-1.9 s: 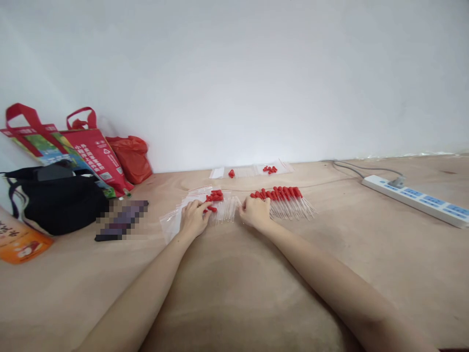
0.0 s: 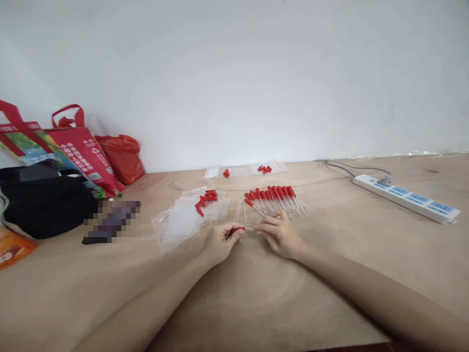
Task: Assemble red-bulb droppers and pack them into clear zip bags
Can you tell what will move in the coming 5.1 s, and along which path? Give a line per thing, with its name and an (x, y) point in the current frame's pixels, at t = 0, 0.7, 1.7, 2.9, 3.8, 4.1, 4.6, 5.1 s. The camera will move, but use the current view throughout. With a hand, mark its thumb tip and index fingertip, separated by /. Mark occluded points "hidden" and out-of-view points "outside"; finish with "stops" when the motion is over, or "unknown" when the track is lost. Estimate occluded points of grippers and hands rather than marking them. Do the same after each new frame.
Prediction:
red rubber bulb: (237, 230) (240, 235) (273, 195) hidden hidden hidden hidden hidden
red rubber bulb: (199, 210) (199, 210) (199, 209) (229, 225) (240, 235) (240, 237) (241, 237) (277, 192)
clear dropper tube: hidden hidden hidden (241, 201) (252, 234) (253, 235) (250, 237) hidden
left hand: (244, 232)/(247, 231) (245, 237)/(247, 239) (200, 209)/(205, 207) (234, 228)/(235, 227) (242, 235)/(244, 239) (243, 239)/(244, 242) (245, 239)/(245, 241) (214, 215)/(213, 207)
right hand: (261, 232)/(252, 231) (265, 234)/(255, 235) (272, 199)/(270, 201) (248, 205)/(250, 205) (263, 234)/(252, 236) (263, 235)/(253, 237) (255, 239)/(251, 243) (275, 195)/(275, 196)

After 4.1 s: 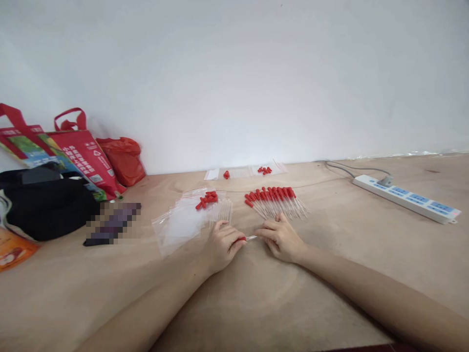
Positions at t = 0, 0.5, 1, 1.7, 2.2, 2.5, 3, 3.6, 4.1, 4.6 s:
red rubber bulb: (241, 239) (242, 238) (277, 193) hidden hidden hidden hidden hidden hidden hidden
stack of clear zip bags: (181, 220) (181, 220) (181, 220) (181, 220) (183, 214) (196, 220) (193, 220) (189, 224) stops
pile of red rubber bulbs: (209, 199) (209, 199) (209, 199) (209, 199) (220, 198) (230, 201) (231, 203) stops
pile of clear dropper tubes: (221, 212) (221, 212) (221, 212) (221, 212) (227, 210) (242, 217) stops
red rubber bulb: hidden hidden hidden hidden hidden hidden hidden (230, 210) (237, 222) (238, 224)
clear dropper tube: hidden hidden hidden hidden hidden hidden (263, 208) (266, 214) (259, 218) (253, 225)
left hand: (244, 240)/(245, 243) (245, 240)/(246, 242) (215, 216)/(214, 208) (204, 202)/(202, 196) (222, 201)/(224, 195) (233, 204)/(232, 197) (225, 199)/(231, 197) (232, 209)/(234, 209) (236, 221)/(238, 219) (233, 221)/(234, 221)
right hand: (263, 236)/(253, 238) (255, 240)/(252, 244) (276, 196)/(275, 197) (241, 209)/(245, 212) (239, 213)/(242, 212) (255, 214)/(256, 213) (263, 212)/(260, 210) (272, 220)/(266, 216) (267, 223)/(263, 223) (263, 229)/(259, 229)

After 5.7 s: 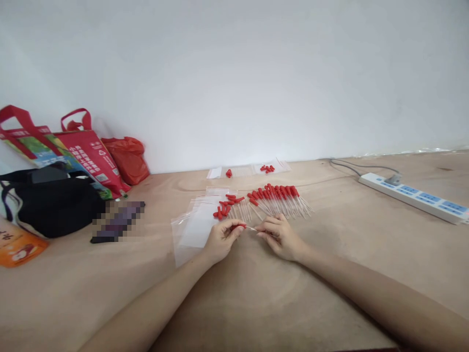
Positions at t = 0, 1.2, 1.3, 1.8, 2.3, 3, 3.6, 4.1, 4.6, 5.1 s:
red rubber bulb: (240, 226) (245, 218) (254, 203) (258, 193) hidden hidden hidden hidden hidden hidden
clear dropper tube: (254, 229) (258, 223) (263, 209) hidden hidden hidden hidden hidden hidden hidden
red rubber bulb: hidden hidden hidden hidden (218, 215) (241, 222) (242, 226) (242, 230) (244, 237) (247, 238)
clear dropper tube: hidden hidden hidden hidden (252, 207) (264, 219) (257, 226) (254, 232) (257, 235) (255, 238)
left hand: (243, 228)/(246, 228) (243, 232)/(242, 217) (235, 224)/(233, 215) (232, 230)/(237, 229) (222, 217)/(221, 212) (236, 223)/(241, 219) (244, 229)/(247, 224) (245, 230)/(248, 231) (249, 237)/(251, 238) (251, 239)/(254, 239)
right hand: (261, 234)/(255, 234) (260, 224)/(259, 228) (264, 207)/(262, 208) (259, 197)/(262, 200) (257, 210)/(259, 213) (272, 225)/(265, 223) (264, 232)/(259, 230) (262, 237)/(256, 237) (265, 236)/(258, 239) (258, 238)/(255, 246)

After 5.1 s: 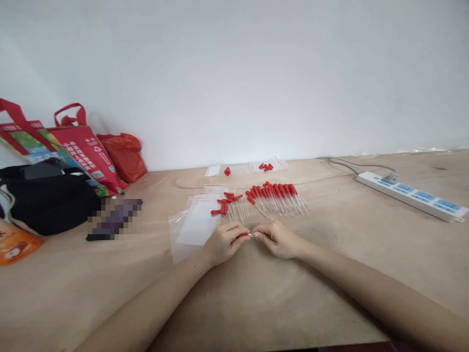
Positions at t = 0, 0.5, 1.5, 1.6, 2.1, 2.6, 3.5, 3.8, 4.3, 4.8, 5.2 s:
red rubber bulb: (244, 236) (252, 188) hidden hidden hidden hidden hidden hidden hidden hidden hidden
red rubber bulb: (215, 212) (215, 212) (213, 208) (214, 210) (238, 225) (237, 224) (239, 236) (240, 238) (240, 215) (253, 190) hidden
clear dropper tube: hidden hidden (230, 214) (230, 215) (256, 221) (251, 226) (252, 232) (252, 235) (251, 220) hidden hidden
left hand: (248, 236)/(251, 237) (213, 213)/(219, 209) (212, 209)/(217, 207) (215, 211)/(220, 210) (241, 228)/(242, 226) (240, 226)/(243, 226) (245, 236)/(246, 237) (247, 240)/(247, 242) (235, 222)/(235, 208) (221, 219)/(221, 213) (220, 216)/(220, 211)
right hand: (255, 235)/(253, 243) (256, 194)/(257, 192) (232, 222)/(234, 227) (234, 222)/(235, 224) (266, 227)/(258, 226) (259, 232)/(254, 232) (264, 233)/(257, 235) (257, 234)/(256, 242) (255, 222)/(251, 225) (256, 197)/(258, 195) (232, 213)/(238, 214)

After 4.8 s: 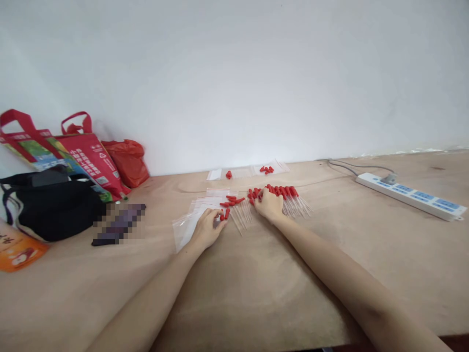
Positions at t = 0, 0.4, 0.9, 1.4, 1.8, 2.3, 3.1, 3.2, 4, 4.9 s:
red rubber bulb: (221, 216) (221, 214) (219, 213) (245, 229) (243, 226) (243, 227) (244, 229) (244, 229) (247, 241) (259, 188)
clear dropper tube: hidden (237, 215) (240, 213) (261, 225) (257, 228) (258, 228) (257, 229) (257, 230) (260, 239) hidden
left hand: (224, 221)/(224, 216) (224, 219)/(224, 214) (220, 217)/(223, 213) (247, 234)/(240, 232) (242, 227)/(248, 227) (245, 229)/(239, 227) (251, 233)/(252, 230) (250, 233)/(251, 230) (254, 242)/(256, 244) (234, 222)/(232, 218)
right hand: (258, 199)/(260, 197) (236, 215)/(241, 217) (243, 217)/(245, 216) (270, 231)/(263, 229) (267, 233)/(261, 233) (268, 233)/(262, 233) (264, 237)/(260, 237) (264, 238)/(259, 237) (264, 238)/(262, 245) (264, 193)/(265, 192)

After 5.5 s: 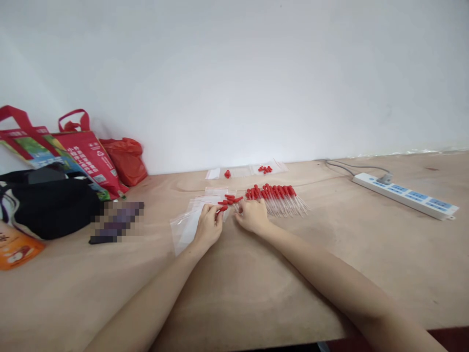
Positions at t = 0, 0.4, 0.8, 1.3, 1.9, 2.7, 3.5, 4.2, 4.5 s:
red rubber bulb: (221, 210) (217, 212) (232, 225) (240, 225) (244, 238) (247, 231) (257, 189) hidden hidden
clear dropper tube: (237, 210) (238, 209) (261, 221) (253, 227) (255, 236) (254, 232) hidden hidden hidden
red rubber bulb: hidden hidden hidden hidden hidden hidden (238, 203) (231, 219) (232, 222)
left hand: (221, 213)/(225, 209) (220, 215)/(224, 206) (237, 226)/(231, 224) (242, 228)/(244, 223) (247, 240)/(249, 241) (248, 234)/(252, 234) (228, 224)/(228, 218) (227, 224)/(227, 210) (233, 225)/(234, 221)
right hand: (236, 214)/(241, 213) (242, 213)/(241, 212) (270, 223)/(263, 222) (263, 233)/(253, 230) (264, 237)/(260, 240) (256, 234)/(256, 241) (256, 196)/(257, 196) (234, 214)/(237, 214) (236, 215)/(242, 217)

